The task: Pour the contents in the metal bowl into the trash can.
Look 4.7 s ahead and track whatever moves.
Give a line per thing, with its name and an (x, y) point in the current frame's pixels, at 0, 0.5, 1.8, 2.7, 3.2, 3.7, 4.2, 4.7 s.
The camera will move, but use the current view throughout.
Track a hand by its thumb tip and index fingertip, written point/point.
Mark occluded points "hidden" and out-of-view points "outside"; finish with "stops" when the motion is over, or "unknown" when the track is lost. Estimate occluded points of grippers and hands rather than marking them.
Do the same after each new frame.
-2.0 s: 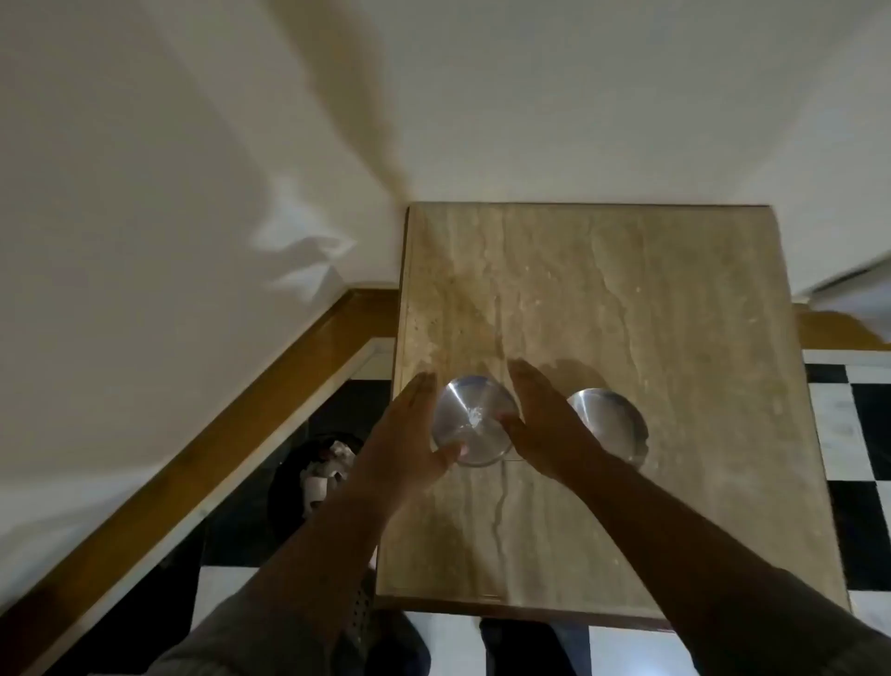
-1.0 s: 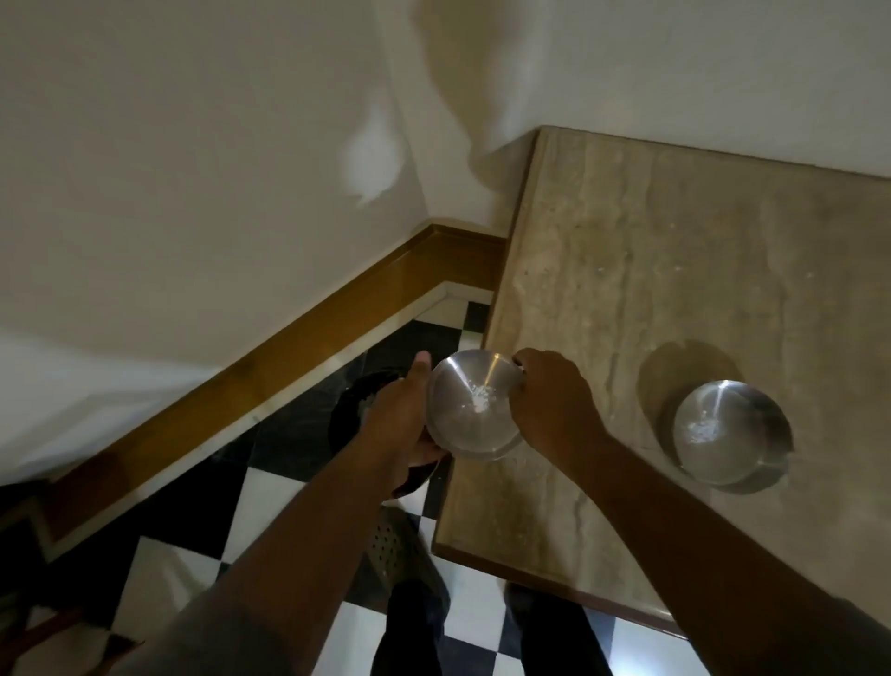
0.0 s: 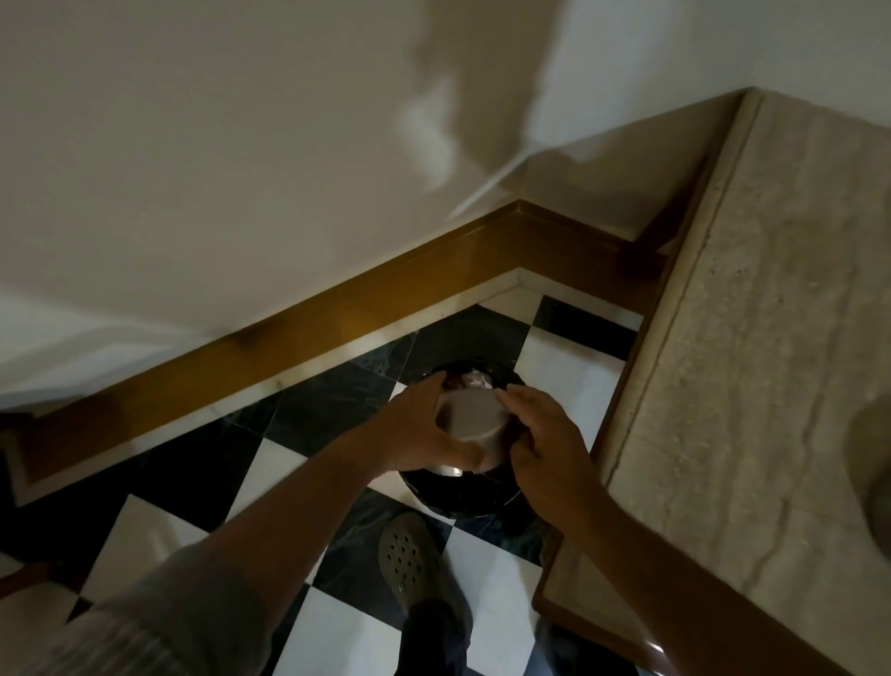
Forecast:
left hand: (486, 467)/(471, 389) (478, 495)/(466, 368) (466, 472)/(471, 353) (468, 477)/(468, 365) (460, 483)/(461, 371) (466, 483)/(458, 370) (466, 480)/(456, 369) (474, 491)/(465, 378)
right hand: (518, 436)/(496, 387) (472, 491)/(489, 406) (471, 533)/(472, 407) (468, 551)/(463, 423) (470, 549)/(463, 422) (467, 557)/(458, 424) (473, 558)/(465, 421) (491, 530)/(470, 431)

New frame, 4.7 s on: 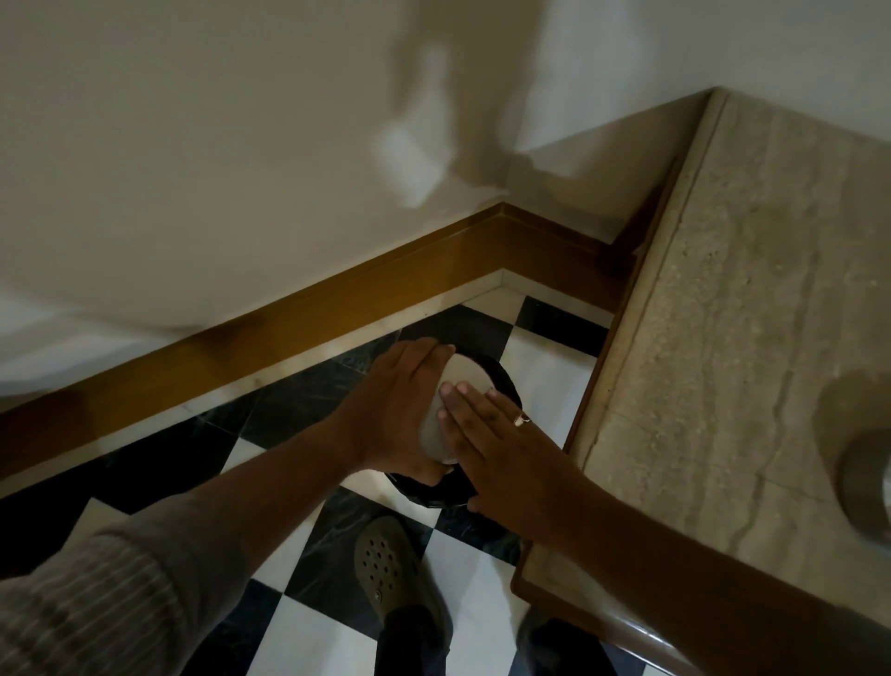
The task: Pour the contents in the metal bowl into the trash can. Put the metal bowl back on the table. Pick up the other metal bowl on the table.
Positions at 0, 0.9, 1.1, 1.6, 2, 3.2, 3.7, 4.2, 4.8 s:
round metal bowl: (454, 407) (473, 390) (497, 386) (720, 406) (753, 411) stops
round metal bowl: (869, 486) (869, 486) (869, 486) (869, 486) (869, 486) (810, 478) (835, 404) (500, 373) (437, 376)
left hand: (453, 469)/(446, 358) (417, 376)/(427, 363) (439, 378)/(452, 357) (659, 371)/(674, 351) (698, 376)/(742, 364) outside outside (515, 305)/(502, 339) (382, 335)/(375, 347)
right hand: (471, 512)/(450, 410) (533, 380)/(517, 378) (567, 379)/(545, 396) (803, 428)/(799, 458) (828, 439)/(809, 449) outside outside (610, 327)/(581, 356) (471, 321)/(457, 321)

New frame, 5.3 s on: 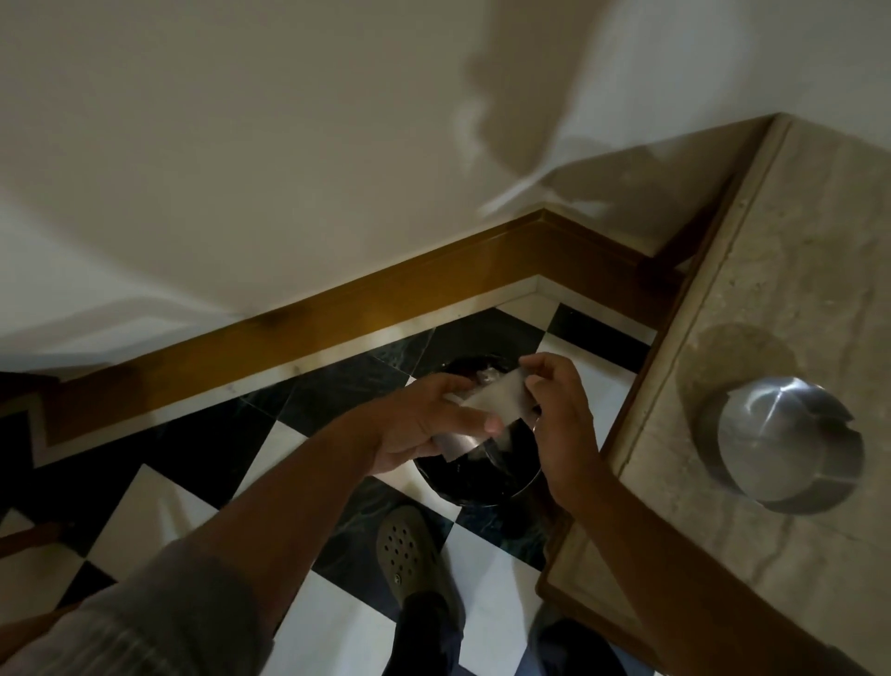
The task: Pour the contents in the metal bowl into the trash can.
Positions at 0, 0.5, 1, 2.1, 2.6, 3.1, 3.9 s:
round metal bowl: (483, 413) (503, 414) (486, 412) (504, 404) stops
left hand: (501, 438)/(487, 398) (521, 482)/(487, 361) (486, 475)/(481, 344) (495, 466)/(495, 353) stops
right hand: (528, 383)/(516, 365) (532, 383)/(526, 338) (498, 465)/(511, 375) (503, 542)/(494, 409) (498, 544)/(491, 408) (494, 536)/(491, 407) (493, 510)/(492, 403)

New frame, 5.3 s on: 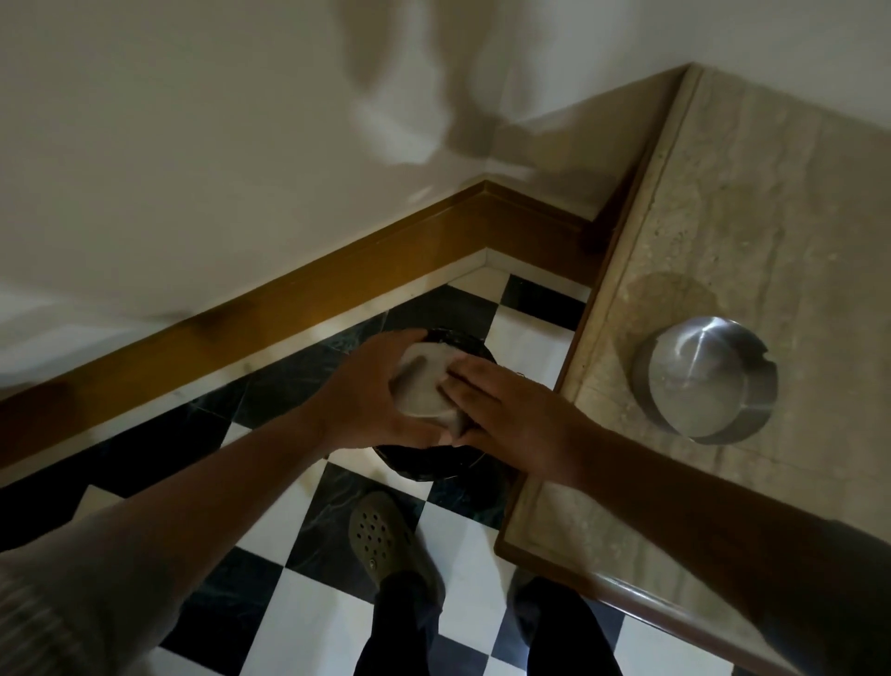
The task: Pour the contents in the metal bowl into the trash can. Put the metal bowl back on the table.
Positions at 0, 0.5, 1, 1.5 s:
round metal bowl: (430, 392) (478, 370) (734, 388) outside
left hand: (448, 431)/(429, 333) (420, 350)/(439, 338) (672, 364)/(701, 349) (883, 435)/outside
right hand: (455, 440)/(445, 377) (537, 359)/(516, 366) (817, 379)/(787, 421) outside

